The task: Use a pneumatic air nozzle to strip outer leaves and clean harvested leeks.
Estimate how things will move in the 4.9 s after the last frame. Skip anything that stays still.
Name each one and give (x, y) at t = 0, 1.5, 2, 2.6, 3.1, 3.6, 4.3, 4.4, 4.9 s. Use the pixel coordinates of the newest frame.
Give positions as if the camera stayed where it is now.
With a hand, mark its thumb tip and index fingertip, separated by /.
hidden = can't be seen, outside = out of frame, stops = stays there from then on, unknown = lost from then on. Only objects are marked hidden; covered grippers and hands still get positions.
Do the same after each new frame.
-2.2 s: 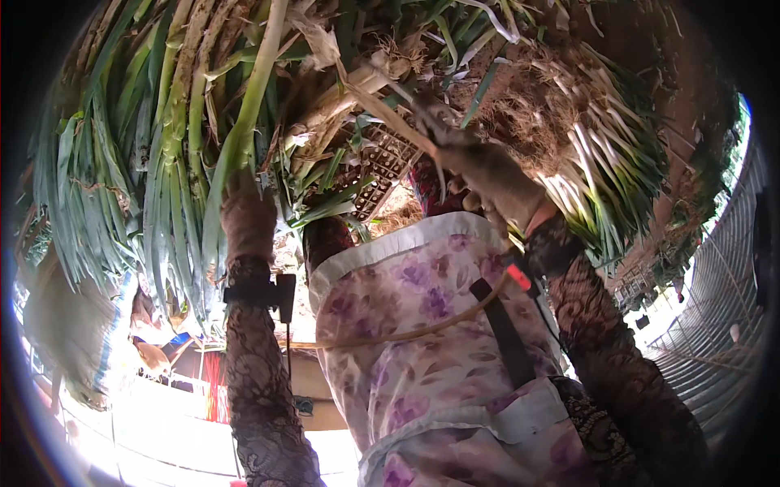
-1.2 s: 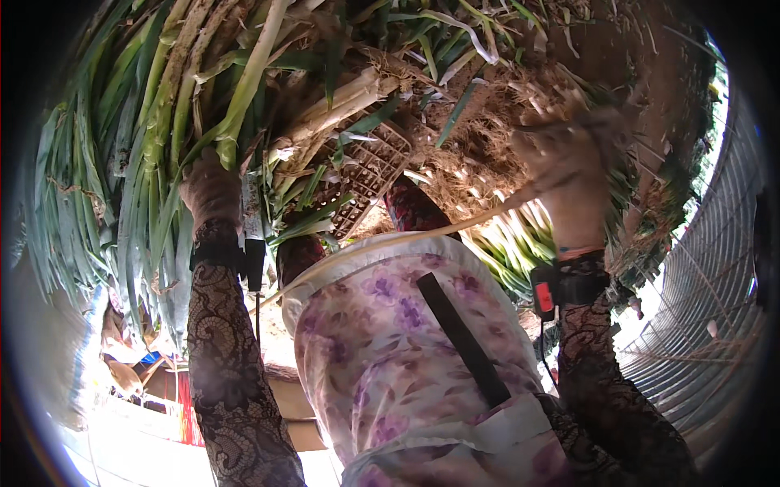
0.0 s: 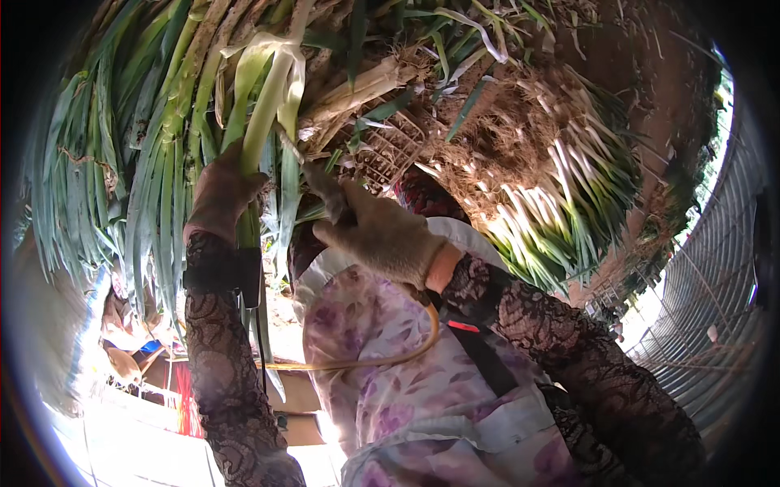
air nozzle with yellow hose: (322, 185) (395, 145) (248, 135) (260, 67) (257, 58) (358, 96) (359, 95) (299, 74) (270, 114)
thick leek: (260, 128) (292, 96) stops
long leek: hidden (203, 94) (190, 94) (194, 105) (201, 127) (231, 139) (254, 137) stops
left hand: (261, 177)/(249, 139) (186, 128)/(161, 116) (187, 136)/(169, 123) (202, 160)/(200, 145) (222, 190)/(221, 181) (253, 207)/(243, 180) (196, 114)/(174, 88) (203, 134)/(184, 117) (213, 152)/(196, 129)
right hand: (323, 218)/(337, 192) (398, 203)/(396, 189) (266, 181)/(294, 156) (255, 123)/(283, 111) (266, 99)/(297, 94) (348, 159)/(373, 155) (309, 102)/(311, 88) (302, 133)/(307, 119) (271, 179)/(291, 166)

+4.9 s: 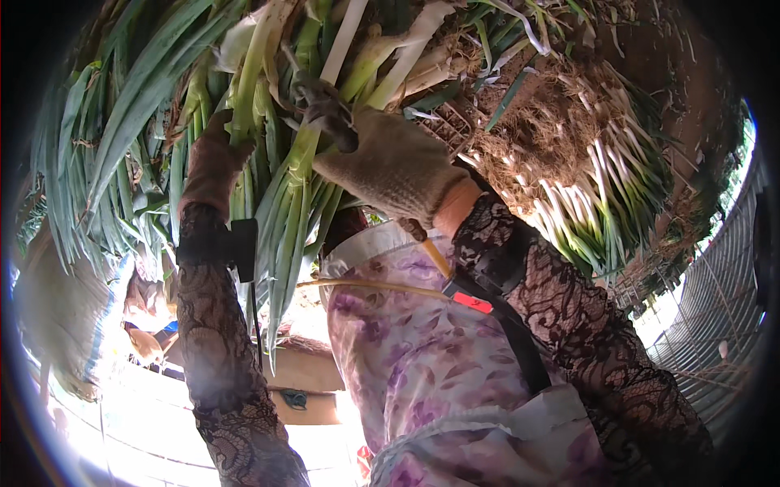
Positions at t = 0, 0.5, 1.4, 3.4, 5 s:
air nozzle with yellow hose: (322, 107) (340, 28) (461, 84) hidden hidden
long leek: (306, 140) (306, 140) (341, 76) hidden hidden
slender leek: (245, 95) (239, 79) (322, 62) hidden hidden
bunch of peeled leeks: hidden hidden hidden (403, 266) (445, 260)
green outer leek leaf: hidden hidden hidden outside (458, 46)
left hand: (249, 141)/(229, 115) (239, 149)/(234, 118) (334, 137)/(297, 109) (375, 399)/(376, 299) (424, 361)/(407, 318)
right hand: (326, 179)/(344, 164) (333, 74)/(357, 82) (442, 118)/(448, 125) outside (578, 156)/(561, 51)

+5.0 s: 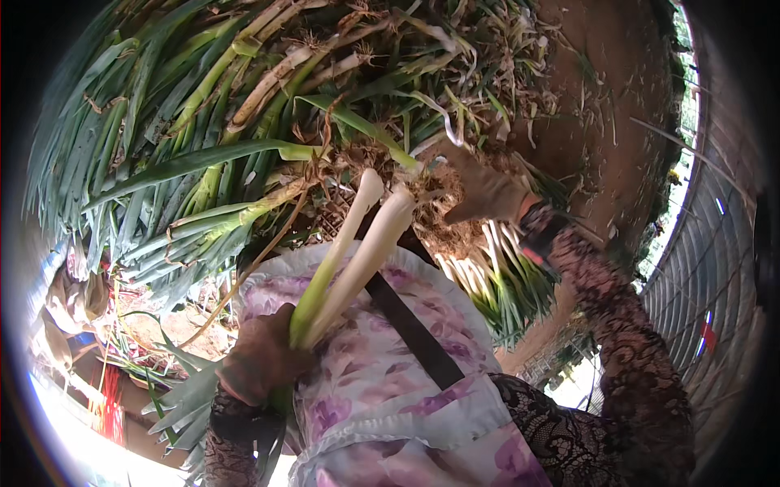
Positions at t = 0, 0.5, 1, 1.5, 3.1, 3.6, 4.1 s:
bunch of peeled leeks: (335, 280) (303, 260) (307, 240) (327, 260) (346, 259) (347, 245) (347, 269)
green outer leek leaf: (372, 131) (454, 78) (406, 79) (406, 79) hidden hidden hidden
left hand: (316, 359)/(303, 326) (291, 352)/(287, 296) (289, 327)/(290, 274) (305, 357)/(310, 306) (348, 387)/(345, 326) (330, 353)/(337, 300) (317, 387)/(317, 328)
right hand: (447, 214)/(445, 138) (536, 77)/(535, 75) (423, 146)/(412, 146) (491, 118)/(496, 104) (487, 83)/(493, 81) (474, 148)/(445, 133) (527, 162)/(498, 152)

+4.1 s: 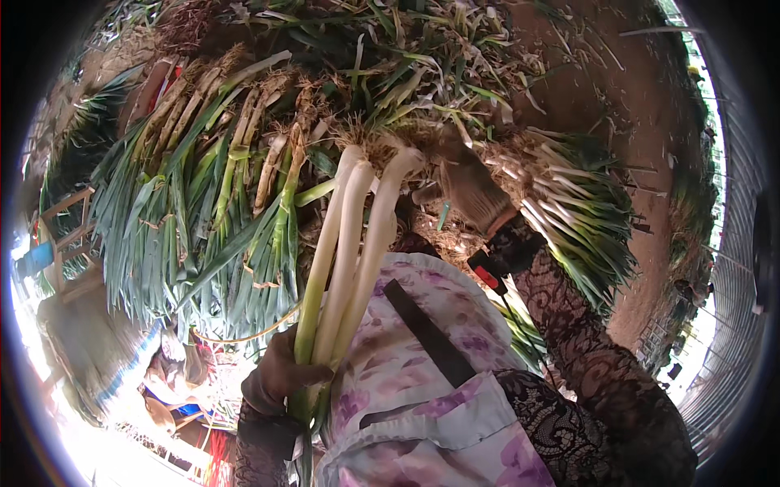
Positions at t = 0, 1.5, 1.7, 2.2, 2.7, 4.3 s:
bunch of peeled leeks: (339, 280) (338, 262) (350, 254) (375, 258) (360, 261) (579, 238)
left hand: (328, 376)/(330, 332) (329, 344)/(327, 306) (337, 338)/(335, 302) (356, 331)/(341, 310) (346, 330)/(342, 286) (270, 326)/(257, 286)
right hand: (439, 134)/(420, 140) (424, 185)/(414, 179) (421, 161)/(423, 151) (403, 160)/(403, 151) (414, 200)/(420, 181) (634, 234)/(634, 201)

